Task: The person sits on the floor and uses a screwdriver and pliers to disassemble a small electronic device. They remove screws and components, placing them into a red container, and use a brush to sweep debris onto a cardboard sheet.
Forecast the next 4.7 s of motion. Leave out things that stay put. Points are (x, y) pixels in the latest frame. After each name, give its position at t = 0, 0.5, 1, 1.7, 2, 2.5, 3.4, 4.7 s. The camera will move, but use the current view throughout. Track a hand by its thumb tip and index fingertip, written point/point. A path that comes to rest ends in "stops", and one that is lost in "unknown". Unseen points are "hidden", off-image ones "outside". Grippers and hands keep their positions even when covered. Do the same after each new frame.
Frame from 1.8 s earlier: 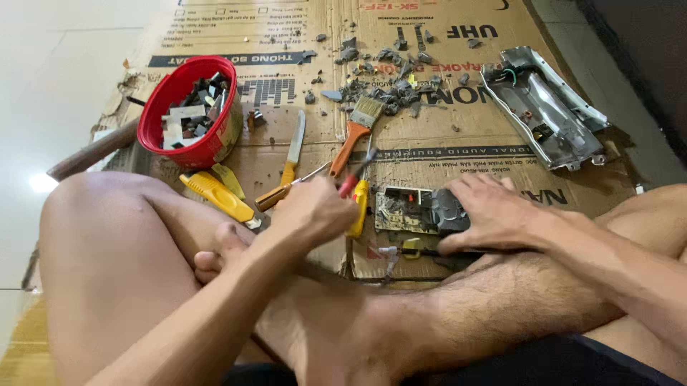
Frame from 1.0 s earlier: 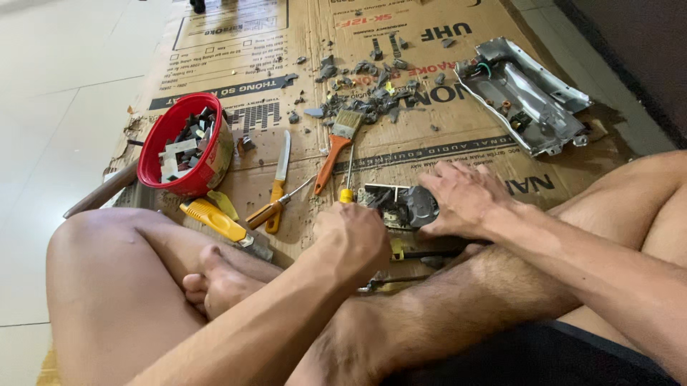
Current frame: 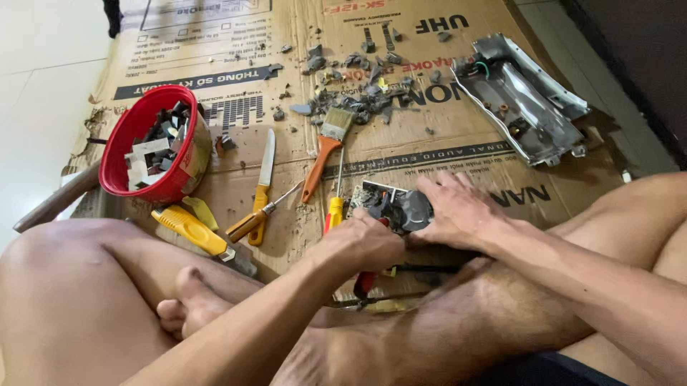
red and black pliers: (370, 241) (361, 241) (343, 240) (304, 191) (303, 192) (311, 204) (280, 169) (246, 182)
gray electronic device with circuit board and cable: (414, 210) (413, 206) (409, 209) (404, 225) (408, 226) (402, 207) (408, 209) (406, 202)
amber-handled screwdriver: (262, 213) (262, 213) (262, 213) (262, 213) (262, 213) (262, 213) hidden (238, 175)
left hand: (384, 237)/(367, 234) (384, 232)/(382, 229) (359, 251)/(357, 251) (315, 208)/(319, 196) (316, 196)/(329, 207) (166, 135)/(181, 130) (263, 198)/(264, 179) (251, 167)/(245, 183)
right hand: (411, 238)/(422, 197) (407, 233)/(418, 195) (395, 204)/(373, 184) (355, 208)/(351, 202) (318, 218)/(302, 189) (387, 209)/(410, 188) (400, 234)/(400, 189) (379, 226)/(390, 176)

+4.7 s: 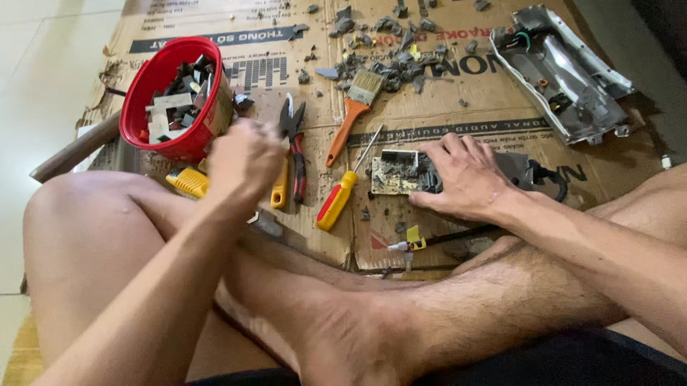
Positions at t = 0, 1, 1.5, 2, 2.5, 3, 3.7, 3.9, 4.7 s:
amber-handled screwdriver: (264, 139) (379, 187) (387, 193) (397, 188) (401, 179) (397, 190) (396, 188) (405, 191) (403, 193)
left hand: (280, 131)/(270, 148) (392, 179)/(402, 179) (395, 193)/(403, 193) (400, 190)/(407, 192) (397, 177)/(408, 184) (401, 196)/(407, 205) (395, 180)/(398, 190) (400, 189)/(408, 186) (405, 194)/(405, 193)

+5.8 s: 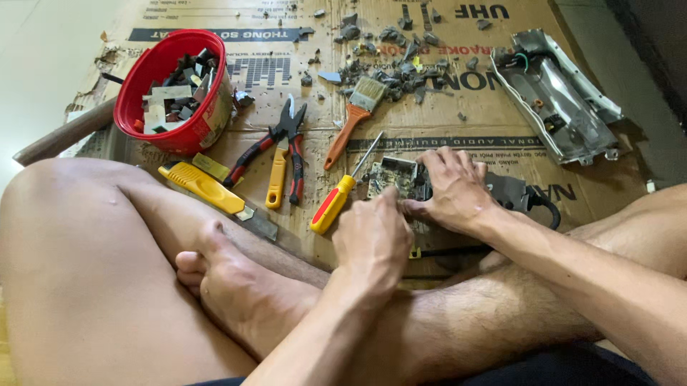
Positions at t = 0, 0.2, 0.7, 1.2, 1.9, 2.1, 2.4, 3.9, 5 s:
gray electronic device with circuit board and cable: (435, 183) (434, 182) (434, 202) (435, 199) (435, 199) (435, 200) (429, 188) stops
amber-handled screwdriver: (389, 195) (384, 189) (365, 201) (368, 195) (378, 190) (371, 197) (374, 194) (380, 180) hidden
left hand: (392, 213)/(396, 201) (390, 198)/(391, 185) (359, 213)/(364, 211) (371, 197)/(376, 198) (351, 209)/(367, 208) (351, 220)/(364, 208) (364, 226)/(372, 204) (377, 203)/(381, 178) (397, 207)/(393, 209)
right hand: (408, 205)/(419, 163) (408, 204)/(420, 161) (411, 233)/(414, 175) (409, 233)/(414, 179) (414, 230)/(415, 182) (418, 226)/(417, 179) (395, 204)/(419, 163) (396, 198)/(420, 163) (414, 214)/(423, 168)

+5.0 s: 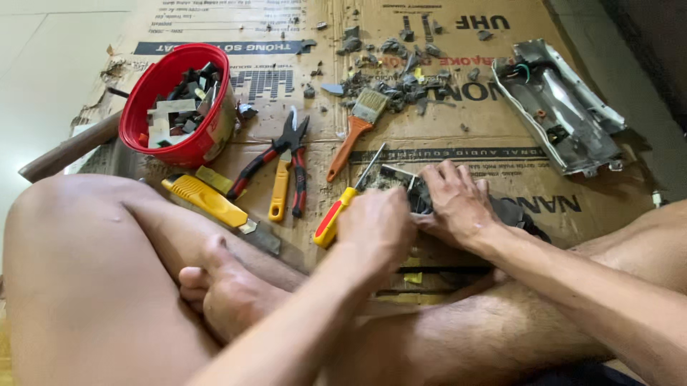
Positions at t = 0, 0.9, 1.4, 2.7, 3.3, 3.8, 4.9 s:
gray electronic device with circuit board and cable: (433, 197) (432, 207) (434, 205) (444, 207) stops
left hand: (399, 219)/(396, 222) (380, 208)/(378, 217) (391, 196)/(391, 204) (403, 194)/(396, 202) (381, 206)/(380, 217) (383, 201)/(379, 212) (394, 200)/(387, 211)
right hand: (417, 225)/(425, 179) (399, 229)/(418, 185) (399, 228)/(419, 185) (405, 237)/(419, 194) (401, 238)/(418, 190) (399, 238)/(417, 188) (402, 238)/(424, 189)

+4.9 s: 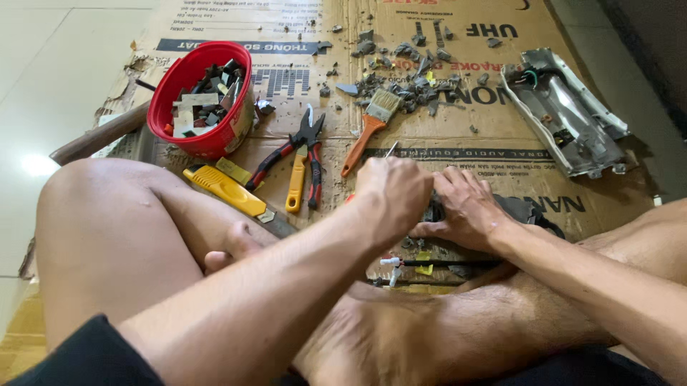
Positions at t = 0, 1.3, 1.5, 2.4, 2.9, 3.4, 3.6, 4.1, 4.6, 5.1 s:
amber-handled screwdriver: hidden hidden hidden (410, 188) (405, 202) (394, 191) (407, 212) (405, 214) (403, 216) hidden
left hand: (404, 194)/(397, 205) (388, 209)/(384, 219) (378, 209)/(376, 219) (396, 211)/(403, 220) (404, 222)/(405, 233) (388, 207)/(392, 223) (401, 232)/(407, 240) (392, 222)/(399, 229) (389, 238)/(390, 243) (378, 229)/(384, 224)

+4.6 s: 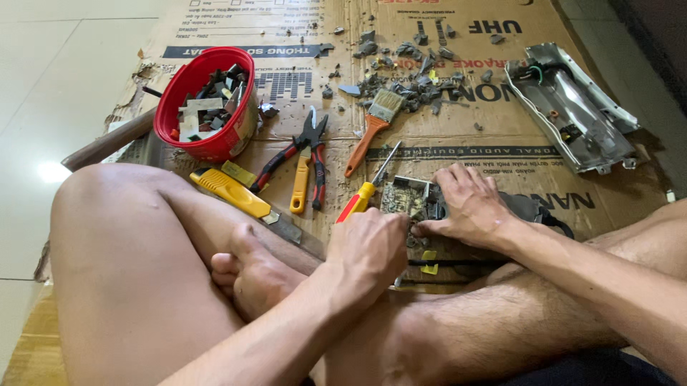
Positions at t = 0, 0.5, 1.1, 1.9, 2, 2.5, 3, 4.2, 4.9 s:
gray electronic device with circuit board and cable: (447, 205) (449, 205) (478, 171) (492, 167) (491, 168) (493, 164) (521, 154) (520, 149) (513, 147)
orange-handled paintbrush: (375, 125) (375, 125) (375, 125) (436, 167) (404, 148) (420, 155) (405, 163) (462, 212) (443, 145)
amber-handled screwdriver: (405, 214) hidden hidden (335, 209) stops
left hand: (394, 238)/(396, 243) (383, 230)/(390, 224) (343, 175)/(333, 173) (419, 180)/(416, 199) (399, 167)/(403, 186) (408, 178)/(410, 191) (367, 129)/(371, 148) (460, 185)/(460, 199) (447, 122)/(444, 135)
right hand: (424, 225)/(436, 183) (425, 223)/(437, 182) (469, 205)/(504, 174) (474, 195)/(518, 166) (472, 198)/(517, 166) (470, 196)/(520, 162) (469, 177)/(496, 157) (502, 154)/(512, 156) (491, 164)/(502, 165)

